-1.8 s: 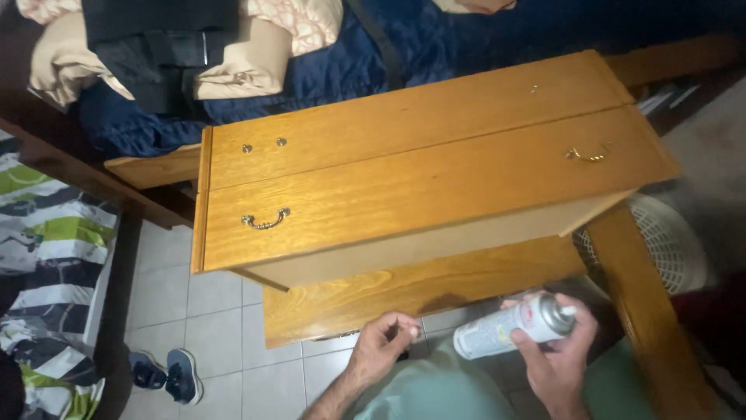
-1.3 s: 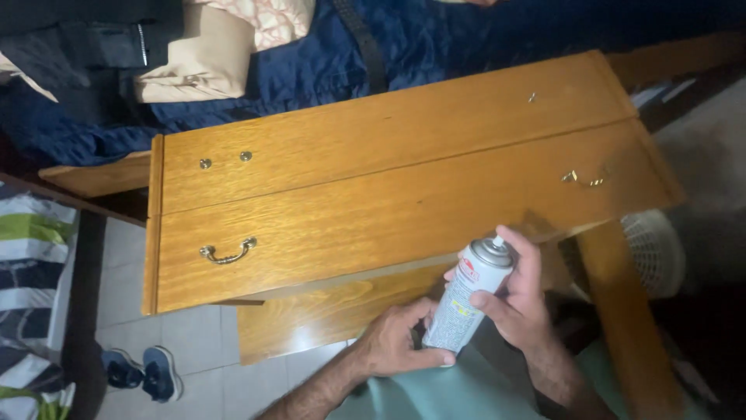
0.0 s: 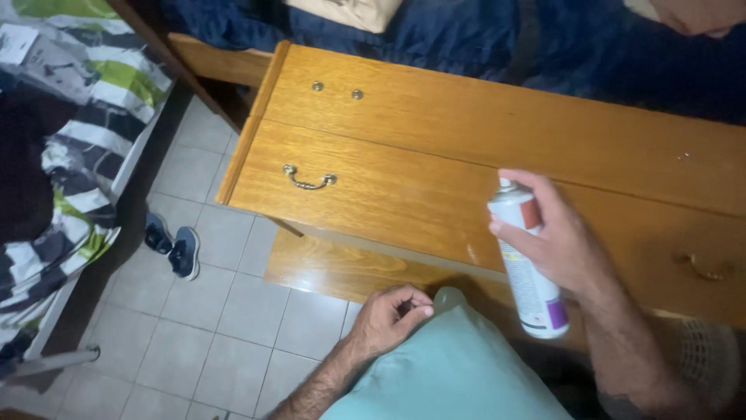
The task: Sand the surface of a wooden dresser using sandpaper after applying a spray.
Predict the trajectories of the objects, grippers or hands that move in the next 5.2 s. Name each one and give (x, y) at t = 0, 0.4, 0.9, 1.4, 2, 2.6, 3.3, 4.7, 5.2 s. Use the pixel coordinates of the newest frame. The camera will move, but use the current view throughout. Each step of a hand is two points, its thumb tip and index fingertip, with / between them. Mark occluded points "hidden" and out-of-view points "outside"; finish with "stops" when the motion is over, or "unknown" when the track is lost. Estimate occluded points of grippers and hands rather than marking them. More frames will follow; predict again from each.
white aerosol spray can: (528, 261) (647, 319) (588, 181) (563, 154) outside (525, 324) (295, 259) (302, 247) (302, 247)
brown sandpaper sheet: (697, 15) (697, 15) (697, 15) (697, 15) (697, 15) (697, 15) (697, 15) (697, 15) (666, 7)
left hand: (430, 309)/(431, 306) (441, 310)/(440, 308) (453, 315)/(451, 315) (434, 306)/(433, 306) (457, 309)/(452, 310) (493, 347)/(492, 298) (311, 267)/(299, 250) (321, 313)/(313, 301) (301, 333)/(298, 322)
right hand: (497, 227)/(504, 176) (615, 281)/(635, 232) (545, 142)/(562, 88) (518, 119)/(529, 70) outside (515, 363)/(512, 284) (527, 317)/(524, 296) (659, 43)/(689, 14) (691, 8)/(706, 21)

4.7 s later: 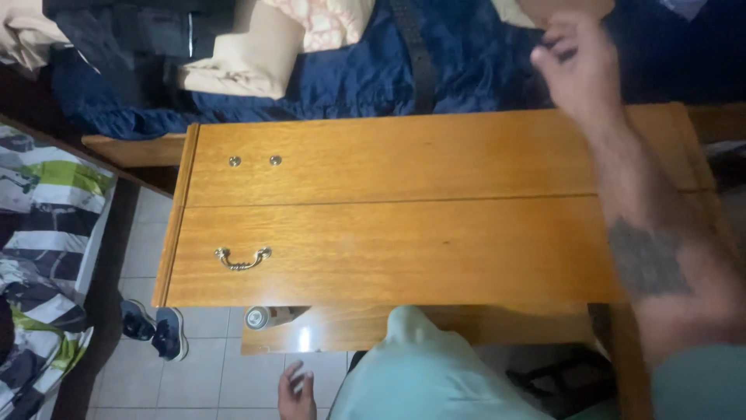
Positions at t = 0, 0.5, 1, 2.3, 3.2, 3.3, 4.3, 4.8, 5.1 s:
brown sandpaper sheet: (559, 9) (551, 6) hidden (307, 254) (390, 232) (351, 238) (469, 227) (357, 246) (538, 230)
left hand: (308, 373)/(298, 363) (294, 398)/(290, 386) (189, 346)/(182, 343) (225, 233)/(183, 221) (224, 236)/(187, 222) stops
right hand: (541, 53)/(557, 24) (572, 4)/(589, 12) unknown

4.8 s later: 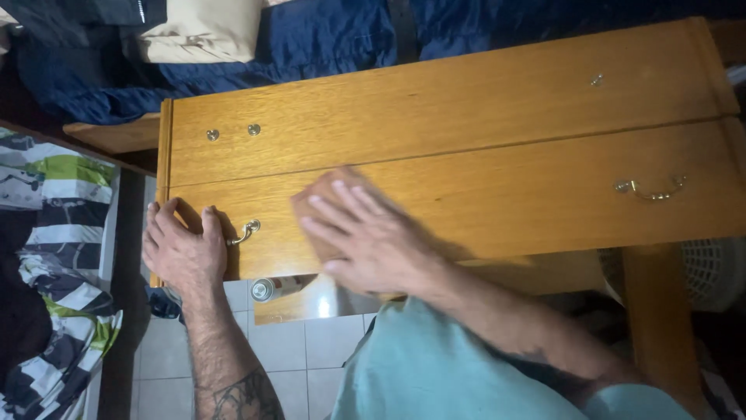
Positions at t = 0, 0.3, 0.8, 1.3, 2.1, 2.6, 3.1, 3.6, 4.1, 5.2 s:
brown sandpaper sheet: (336, 210) (524, 177) (417, 181) (429, 170) (719, 139) (722, 206) (642, 210) (538, 210) (490, 199) (713, 130)
right hand: (327, 272)/(307, 225) (491, 219)/(489, 168) (391, 233)/(387, 181) (426, 211)/(393, 182) (719, 181)/(686, 135) (683, 247)/(701, 202) (613, 246)/(615, 209) (511, 250)/(503, 214) (461, 239)/(447, 202) (727, 165)/(687, 134)

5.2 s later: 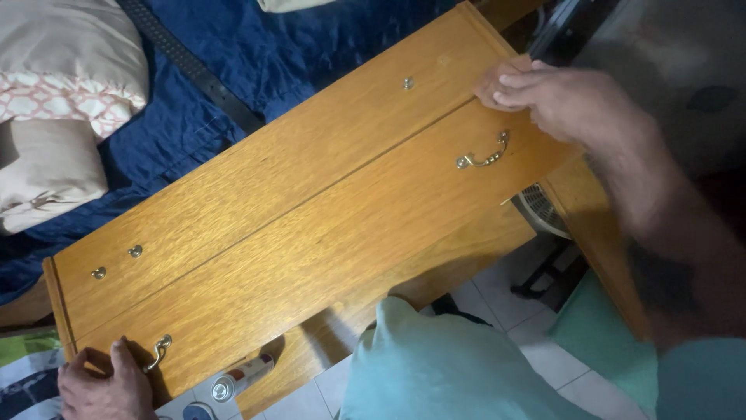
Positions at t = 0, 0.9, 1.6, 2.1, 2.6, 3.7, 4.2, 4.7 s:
brown sandpaper sheet: (511, 85) (399, 229) (195, 281) (80, 346) (103, 329) (225, 303) (221, 315) (149, 373)
brass drawer pull handle: (156, 356) (156, 356) (156, 356) (156, 356) (156, 356) (124, 370) (126, 350) (125, 345)
left hand: (115, 343)/(79, 354) (120, 343)/(116, 362) (77, 365)/(58, 366) (73, 382)/(67, 369) (61, 393)/(46, 377) (88, 400)/(108, 383) (97, 373)/(108, 365) (102, 362)/(102, 361)
right hand: (536, 108)/(495, 96) (405, 279)/(373, 248) (216, 307)/(179, 311) (111, 360)/(73, 381) (137, 344)/(102, 364) (256, 348)/(208, 325) (248, 375)/(192, 340) (144, 416)/(110, 381)

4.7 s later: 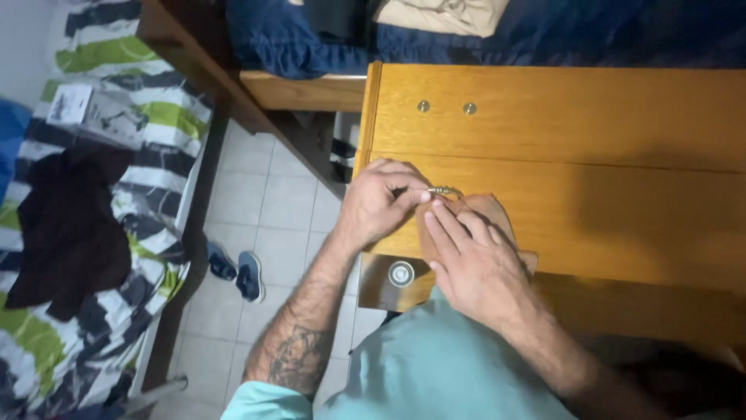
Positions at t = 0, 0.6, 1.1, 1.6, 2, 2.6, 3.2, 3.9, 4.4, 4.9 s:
brown sandpaper sheet: (469, 231) (469, 234) (439, 240) (411, 236) (385, 211) (404, 237) (552, 257) (511, 224) outside (572, 229)
left hand: (433, 193)/(431, 192) (427, 193)/(427, 194) (426, 192)/(425, 191) (352, 189)/(354, 161) (340, 192)/(349, 162) (344, 191)/(351, 162) (352, 192)/(352, 166) (376, 201)/(358, 165) (380, 202)/(360, 168) (378, 202)/(365, 168)
right hand: (430, 262)/(428, 214) (431, 264)/(417, 220) (413, 278)/(385, 241) (364, 287)/(358, 231) (356, 211)/(364, 167) (361, 258)/(357, 211) (544, 247)/(544, 200) (472, 226)/(486, 168) outside (532, 232)/(551, 191)

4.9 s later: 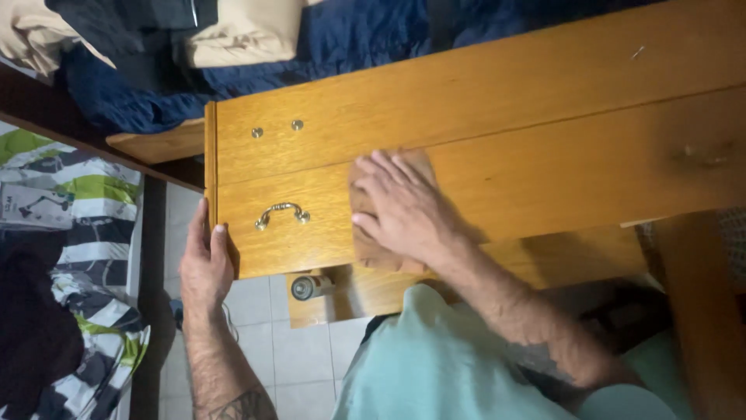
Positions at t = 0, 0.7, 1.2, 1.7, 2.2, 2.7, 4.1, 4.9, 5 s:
brown sandpaper sheet: (392, 210) (566, 184) (448, 207) (572, 181) (531, 195) (674, 175) outside outside (744, 115)
left hand: (219, 229)/(202, 201) (221, 230)/(202, 204) (220, 229)/(202, 203) (221, 228)/(202, 203) (219, 232)/(203, 210) (496, 193)/(503, 187) (716, 159)/(700, 153) (725, 185)/(710, 146) (715, 185)/(705, 146)
right hand: (360, 222)/(362, 180) (529, 185)/(554, 137) (415, 219)/(411, 171) (534, 170)/(554, 124) (488, 205)/(492, 155) (634, 221)/(634, 176) outside/(743, 113) (709, 118)/(677, 134) (704, 118)/(673, 134)

